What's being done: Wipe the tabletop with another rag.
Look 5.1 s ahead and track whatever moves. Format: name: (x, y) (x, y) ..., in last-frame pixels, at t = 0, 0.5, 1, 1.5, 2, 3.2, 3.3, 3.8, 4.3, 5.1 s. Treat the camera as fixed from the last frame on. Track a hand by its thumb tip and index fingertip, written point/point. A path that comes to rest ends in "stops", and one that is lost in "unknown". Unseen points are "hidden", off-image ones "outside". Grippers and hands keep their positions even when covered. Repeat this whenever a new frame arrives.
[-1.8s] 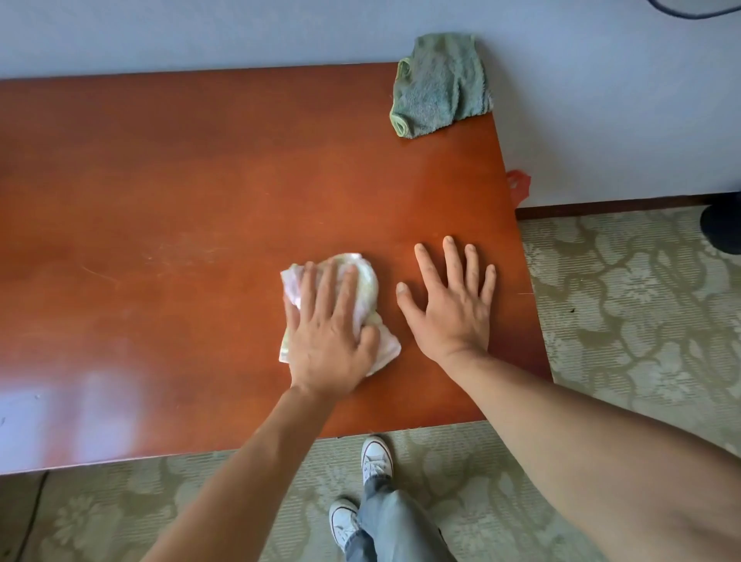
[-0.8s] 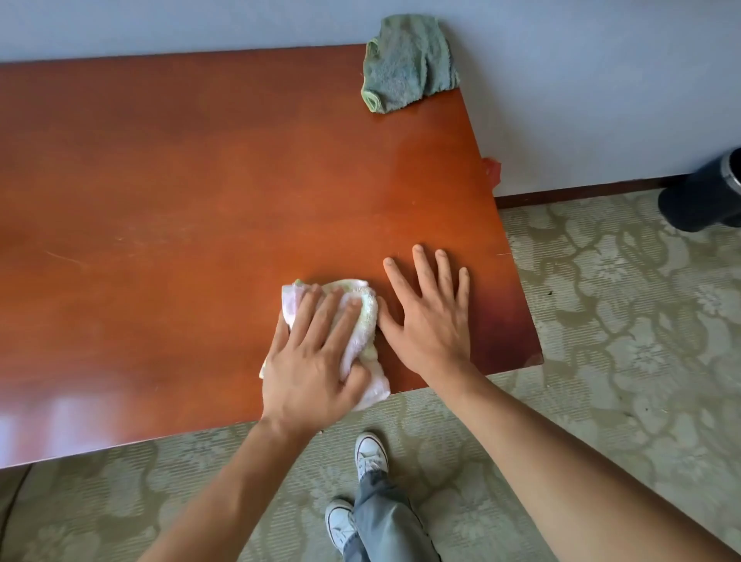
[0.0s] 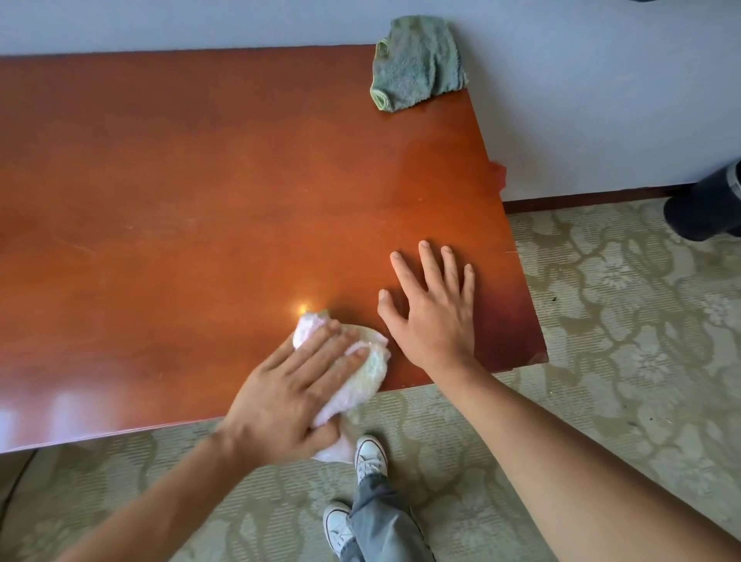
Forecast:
white and pink patterned rag: (332, 377) (309, 324) (283, 285) (220, 322) (199, 365) (205, 259) (199, 247) (187, 225) (189, 227) (166, 182)
left hand: (339, 405)/(357, 343) (327, 334)/(327, 283) (292, 297)/(309, 253) (242, 336)/(242, 283) (234, 398)/(242, 336) (220, 280)/(237, 237) (209, 259)/(221, 215) (206, 232)/(208, 193) (209, 239)/(214, 197) (185, 188)/(186, 152)
right hand: (388, 291)/(399, 254) (387, 293)/(400, 256) (390, 291)/(401, 256) (358, 302)/(366, 264) (277, 318)/(293, 278) (281, 317)/(295, 276) (282, 319)/(296, 278) (282, 322)/(296, 282) (263, 238)/(279, 201) (263, 239)/(280, 203)

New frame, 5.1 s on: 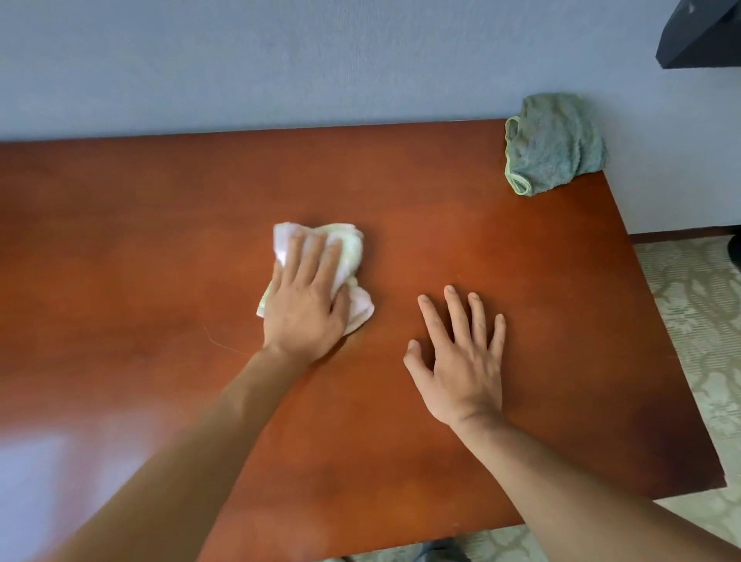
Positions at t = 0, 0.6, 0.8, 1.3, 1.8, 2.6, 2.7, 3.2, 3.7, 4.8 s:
white and pink patterned rag: (317, 279) (315, 265) (315, 267) (314, 268) (323, 254) (324, 229) (337, 229) (331, 209) (331, 180) (350, 197)
left hand: (339, 288)/(333, 246) (334, 275)/(335, 238) (335, 275)/(336, 242) (336, 275)/(335, 238) (347, 253)/(334, 220) (348, 228)/(342, 200) (359, 232)/(361, 205) (354, 206)/(345, 177) (356, 173)/(347, 144) (228, 224)/(223, 189)
right hand: (416, 342)/(425, 298) (416, 342)/(427, 299) (415, 344)/(425, 305) (394, 267)/(405, 228) (392, 267)/(405, 230) (394, 268)/(405, 230) (393, 269)/(405, 230) (405, 233)/(412, 212) (405, 201)/(416, 172) (406, 201)/(420, 172)

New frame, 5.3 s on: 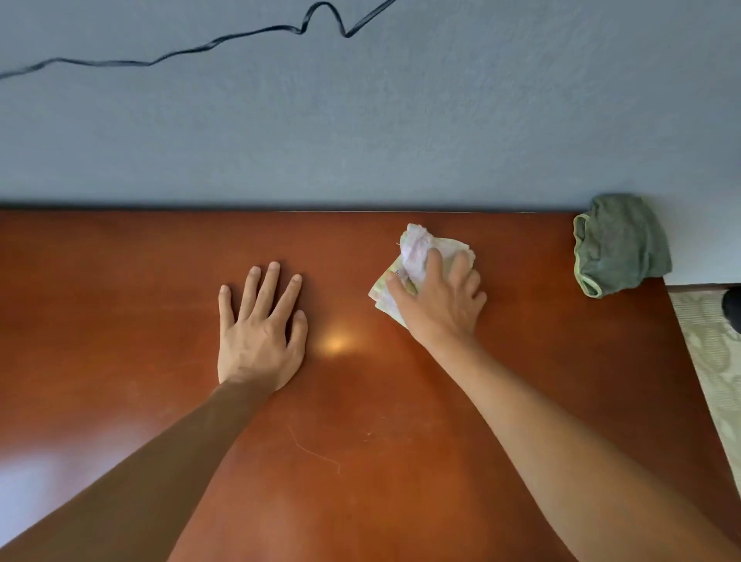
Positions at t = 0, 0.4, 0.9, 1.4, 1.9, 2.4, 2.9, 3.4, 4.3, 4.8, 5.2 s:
white and pink patterned rag: (424, 278) (376, 267) (384, 256) (372, 308) (419, 298) (385, 334) (383, 333) (349, 351) (381, 351) (365, 405) (366, 425)
left hand: (296, 313)/(292, 277) (293, 312)/(296, 278) (294, 312)/(296, 277) (293, 312)/(296, 278) (294, 311)/(296, 275) (297, 312)/(296, 275) (289, 354)/(281, 308) stops
right hand: (396, 275)/(430, 258) (346, 272)/(347, 239) (357, 250)/(365, 224) (347, 305)/(344, 277) (395, 287)/(403, 261) (358, 327)/(362, 301) (345, 321)/(359, 298) (317, 346)/(315, 318) (354, 336)/(360, 318) (335, 408)/(330, 382) (339, 430)/(330, 412)

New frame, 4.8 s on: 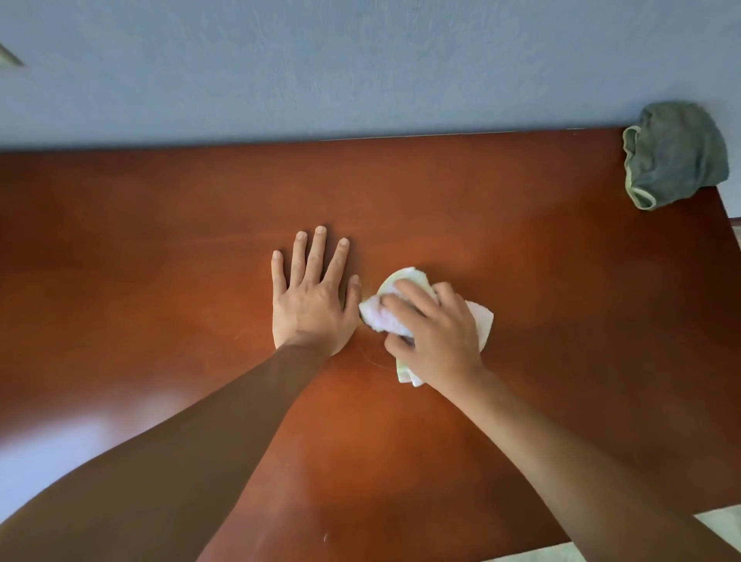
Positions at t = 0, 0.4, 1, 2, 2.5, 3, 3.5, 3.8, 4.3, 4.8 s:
white and pink patterned rag: (425, 324) (428, 342) (476, 329) (469, 350) (437, 404) (442, 437) (454, 478) (463, 488) (400, 532) (395, 528)
left hand: (350, 275)/(338, 237) (350, 275)/(338, 237) (350, 276)/(338, 237) (346, 429)/(335, 380) (342, 432)/(335, 383) (342, 434)/(335, 384) (342, 432)/(335, 383) (342, 431)/(335, 383) (339, 433)/(337, 387) outside/(407, 499)
right hand: (399, 326)/(391, 303) (405, 345)/(395, 329) (448, 324)/(446, 302) (440, 348)/(447, 323) (411, 416)/(403, 385) (415, 447)/(402, 417) (416, 481)/(427, 443) (437, 490)/(451, 452) (448, 478)/(457, 428) (442, 479)/(453, 423)

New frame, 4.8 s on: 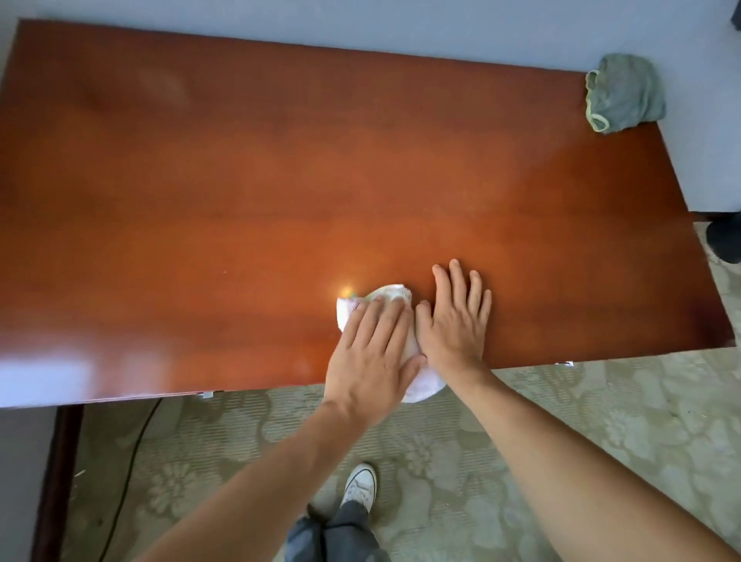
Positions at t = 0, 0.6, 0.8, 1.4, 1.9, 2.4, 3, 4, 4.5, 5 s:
white and pink patterned rag: (387, 344) (296, 317) (309, 343) (281, 300) (307, 284) (296, 243) (303, 230) (282, 215) (299, 202) (287, 224)
left hand: (417, 353)/(399, 310) (327, 319)/(307, 270) (325, 366)/(338, 314) (311, 321)/(302, 263) (312, 310)/(335, 257) (319, 260)/(313, 211) (316, 248)/(325, 203) (302, 219)/(294, 175) (324, 210)/(316, 167) (303, 236)/(304, 187)
right hand: (428, 302)/(439, 270) (378, 284)/(425, 258) (379, 283)/(425, 258) (382, 283)/(426, 259) (383, 283)/(426, 260) (383, 282)/(426, 260) (384, 284)/(426, 261) (355, 203)/(371, 176) stops

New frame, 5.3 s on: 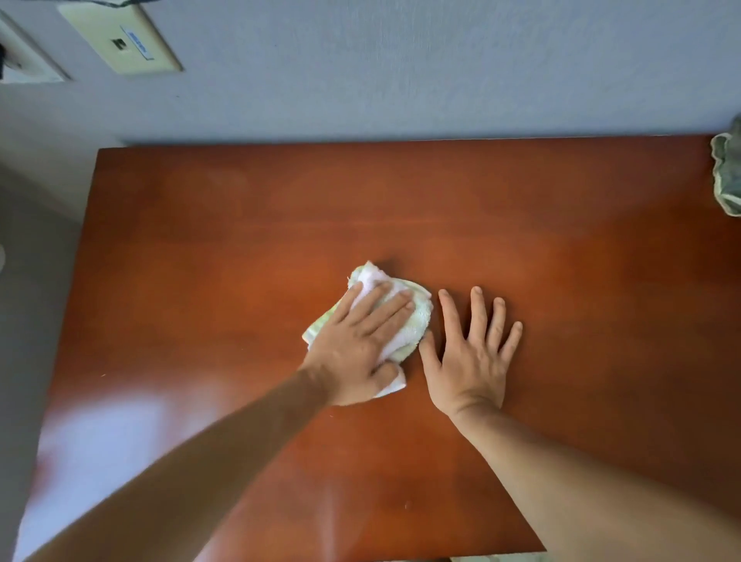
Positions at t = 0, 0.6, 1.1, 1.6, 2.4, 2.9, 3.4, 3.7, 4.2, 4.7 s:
white and pink patterned rag: (374, 329) (342, 268) (344, 269) (370, 233) (379, 189) (365, 189) (365, 189) (366, 188) (348, 215) (376, 228)
left hand: (388, 364)/(409, 306) (370, 288)/(360, 240) (370, 290)/(367, 244) (385, 258)/(401, 213) (396, 200)/(401, 160) (298, 184)/(293, 150) (295, 189)/(288, 155) (291, 188)/(294, 158) stops
right hand: (429, 331)/(447, 294) (428, 332)/(446, 296) (425, 249)/(441, 214) (430, 243)/(439, 214) (429, 245)/(440, 216) (430, 245)/(440, 217) (428, 246)/(439, 221) (324, 176)/(349, 149) (315, 213)/(322, 179) (345, 220)/(359, 193)

